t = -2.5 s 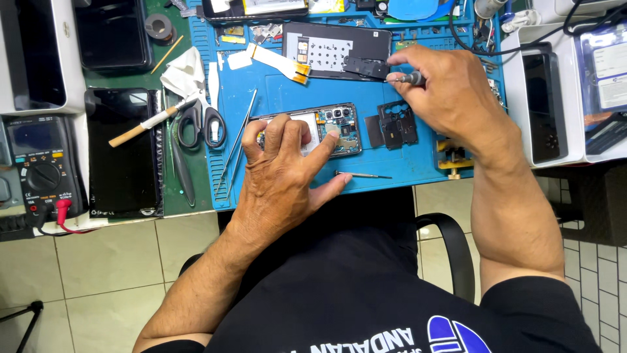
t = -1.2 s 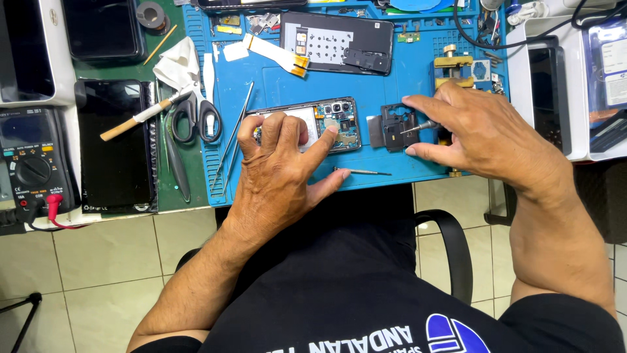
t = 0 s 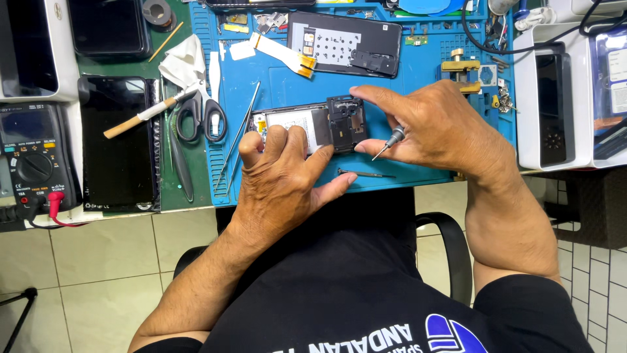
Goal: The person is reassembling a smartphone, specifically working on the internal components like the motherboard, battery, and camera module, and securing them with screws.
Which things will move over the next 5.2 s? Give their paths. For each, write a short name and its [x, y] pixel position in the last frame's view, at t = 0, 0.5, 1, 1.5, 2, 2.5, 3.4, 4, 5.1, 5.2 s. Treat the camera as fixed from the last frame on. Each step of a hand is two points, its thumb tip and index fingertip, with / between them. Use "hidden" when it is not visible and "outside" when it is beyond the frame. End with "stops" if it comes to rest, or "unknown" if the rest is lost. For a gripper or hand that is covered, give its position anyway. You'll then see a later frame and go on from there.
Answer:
black plastic motherboard cover: [342, 124] [351, 101] [346, 111] [345, 117] [355, 97] [345, 123] [363, 93] [357, 111] [351, 126] [350, 127]
gray precision screwdriver: [396, 136] [408, 113] [400, 126] [399, 131] [412, 113] [400, 138] [420, 117] [414, 130] [400, 156] [398, 158]
left hand: [357, 172]/[322, 153] [356, 172]/[334, 132] [355, 172]/[328, 139] [355, 172]/[324, 148] [354, 172]/[334, 131] [355, 172]/[322, 153] [353, 171]/[336, 130] [352, 173]/[333, 132] [351, 171]/[329, 136] [351, 171]/[326, 138]
right hand: [362, 150]/[357, 92] [370, 127]/[368, 66] [365, 141]/[360, 80] [365, 146]/[359, 86] [373, 126]/[372, 64] [365, 152]/[361, 94] [377, 127]/[380, 65] [374, 141]/[374, 82] [362, 155]/[373, 99] [360, 155]/[373, 99]

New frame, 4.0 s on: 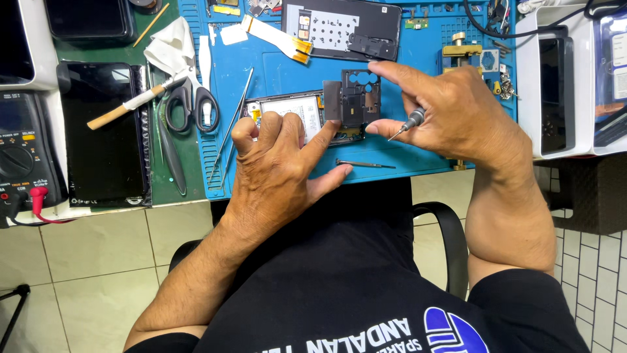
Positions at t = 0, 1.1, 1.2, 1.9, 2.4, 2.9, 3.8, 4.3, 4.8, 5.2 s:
black plastic motherboard cover: [356, 99] [349, 115] [349, 115] [360, 97] [370, 88] [371, 92] [351, 114] [348, 130] [342, 135] [341, 131]
gray precision screwdriver: [414, 119] [399, 145] [398, 148] [413, 127] [423, 120] [422, 124] [404, 139] [401, 156] [397, 161] [395, 156]
left hand: [351, 164]/[331, 121] [350, 162]/[326, 125] [350, 161]/[323, 128] [351, 166]/[333, 120] [358, 170]/[335, 119] [354, 168]/[330, 125] [280, 137]/[288, 107] [302, 145]/[298, 112] [331, 153]/[312, 108] [340, 158]/[314, 104]
right hand: [373, 130]/[374, 68] [360, 145]/[372, 85] [359, 145]/[372, 86] [370, 130]/[380, 69] [379, 123]/[392, 61] [380, 125]/[392, 64] [368, 142]/[369, 83] [367, 155]/[365, 98] [362, 162]/[358, 103] [360, 157]/[357, 100]

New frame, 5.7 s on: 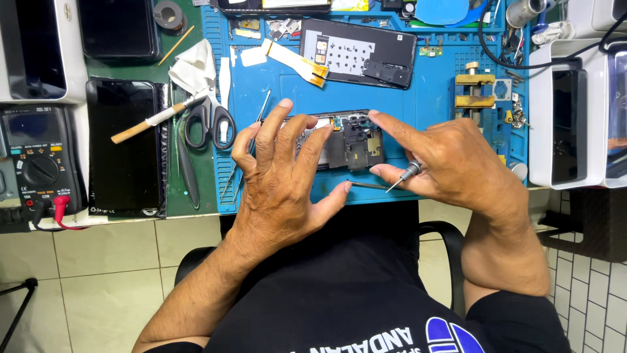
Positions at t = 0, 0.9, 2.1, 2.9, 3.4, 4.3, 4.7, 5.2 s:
black plastic motherboard cover: [357, 145] [349, 139] [409, 138] stops
gray precision screwdriver: [410, 171] [403, 161] [443, 175] [441, 54] [366, 42] [358, 49] [398, 101] [392, 121]
left hand: [347, 180]/[326, 129] [345, 180]/[325, 130] [372, 195]/[348, 139] [372, 193]/[347, 141] [369, 189]/[343, 140] stops
right hand: [376, 172]/[373, 116] [369, 166]/[365, 110] [407, 168]/[443, 119] [433, 61]/[448, 25] [362, 43]/[363, 31] [356, 48]/[351, 40] [387, 110]/[387, 90] [383, 115]/[387, 109]

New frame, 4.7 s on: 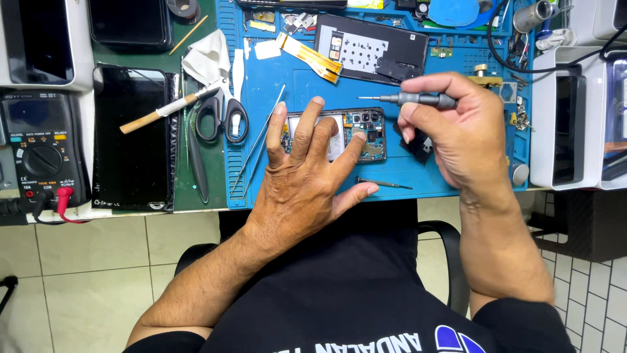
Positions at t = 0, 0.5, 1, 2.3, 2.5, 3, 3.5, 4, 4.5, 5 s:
gray precision screwdriver: [411, 99] [404, 119] [401, 120] [392, 123] [380, 121] [367, 110] [365, 106] hidden hidden hidden
right hand: [400, 108]/[401, 88] [396, 113]/[400, 107] [393, 115]/[398, 109] [390, 121]/[392, 114] [391, 119]/[388, 113] [357, 114]/[364, 106] [361, 106]/[342, 78] [355, 107]/[347, 86] [353, 107]/[351, 83] [356, 117]/[334, 83]

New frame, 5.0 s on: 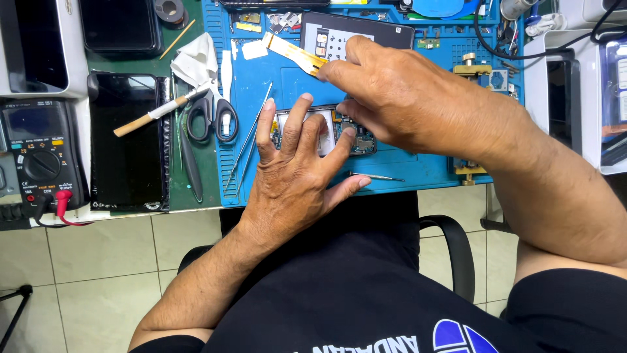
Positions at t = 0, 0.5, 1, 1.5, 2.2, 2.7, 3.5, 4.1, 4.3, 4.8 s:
gray precision screwdriver: hidden [366, 87] [416, 136] [396, 177] [393, 183] [435, 141] [392, 156] [395, 150] [390, 152] [426, 150]
left hand: [372, 175]/[348, 129] [372, 177]/[350, 132] [375, 178]/[351, 132] [376, 177]/[353, 134] [383, 194]/[367, 142] [386, 196]/[366, 142] stops
right hand: [345, 109]/[320, 77] [353, 101]/[329, 46] [417, 152]/[409, 121] [391, 174]/[370, 145] [389, 178]/[369, 145] [414, 136]/[430, 92] [392, 149]/[375, 127] [395, 143]/[376, 120] [391, 139]/[375, 120] [406, 148]/[429, 92]

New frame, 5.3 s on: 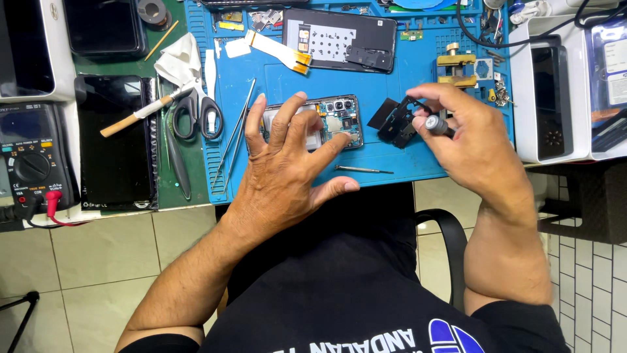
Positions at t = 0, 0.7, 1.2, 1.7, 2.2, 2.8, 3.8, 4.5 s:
black plastic motherboard cover: [398, 122] [364, 151] [342, 127] [338, 120] [339, 130] [341, 136] [334, 125] [411, 102]
gray precision screwdriver: [436, 126] [415, 126] [428, 129] [405, 155] [400, 159] [385, 146] [377, 127] [434, 138]
left hand: [363, 186]/[347, 137] [359, 165]/[362, 109] [351, 155]/[326, 98] [350, 149]/[320, 93] [350, 161]/[330, 102] [358, 163]/[330, 106] [338, 152]/[302, 101] [283, 127]/[305, 119]
right hand: [416, 120]/[410, 91] [380, 138]/[376, 65] [400, 118]/[397, 87] [393, 139]/[392, 112] [381, 147]/[384, 116] [358, 168]/[354, 109] [353, 153]/[344, 95] [400, 137]/[442, 83]

